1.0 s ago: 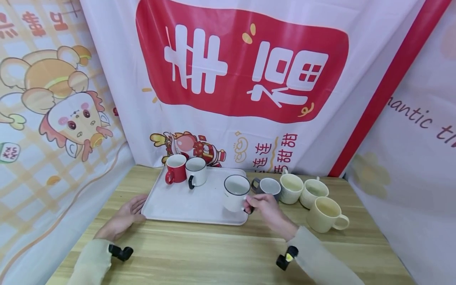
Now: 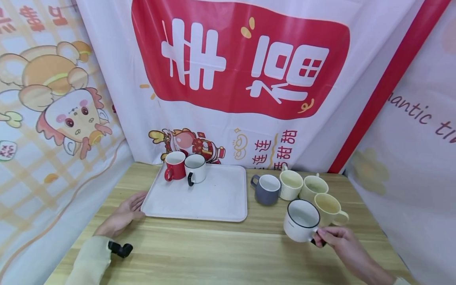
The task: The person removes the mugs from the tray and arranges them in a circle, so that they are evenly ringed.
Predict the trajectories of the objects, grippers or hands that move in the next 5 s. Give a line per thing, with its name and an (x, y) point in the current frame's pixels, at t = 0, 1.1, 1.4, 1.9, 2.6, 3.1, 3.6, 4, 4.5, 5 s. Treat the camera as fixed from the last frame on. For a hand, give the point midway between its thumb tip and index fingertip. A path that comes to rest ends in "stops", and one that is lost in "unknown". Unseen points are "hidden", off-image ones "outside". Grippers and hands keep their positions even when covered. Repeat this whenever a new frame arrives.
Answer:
white mug with black rim and handle: (301, 221) (312, 228) stops
white mug with black rim and handle: (196, 169) (196, 169) (196, 169) (196, 169) (196, 169) (196, 169) (196, 169) (196, 169) (194, 173) (193, 185)
right hand: (311, 234) (321, 241) (321, 240) (327, 222) (255, 192) (209, 188) (190, 185) (182, 181) (184, 182) (191, 189)

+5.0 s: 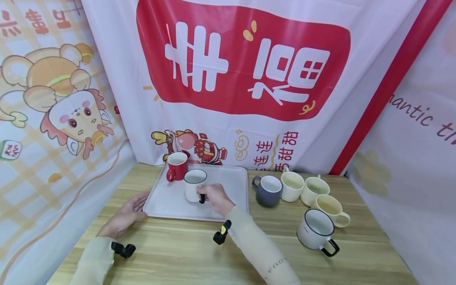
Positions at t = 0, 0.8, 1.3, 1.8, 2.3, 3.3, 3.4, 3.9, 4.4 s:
white mug with black rim and handle: (195, 185) (236, 190) (269, 203) (284, 219) (289, 229) stops
right hand: (193, 190) (235, 204) (264, 220) (279, 235) (285, 247) (290, 253) (292, 250) (268, 202) (225, 182)

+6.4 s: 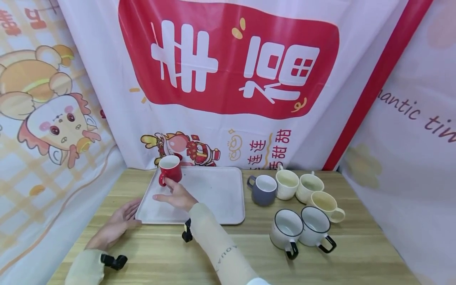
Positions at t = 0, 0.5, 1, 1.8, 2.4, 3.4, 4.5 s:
red mug: (170, 169) (169, 171) (165, 189) (189, 193) (228, 195) (257, 206) (266, 207)
right hand: (156, 186) (156, 187) (162, 198) (185, 198) (222, 203) (246, 213) (250, 213)

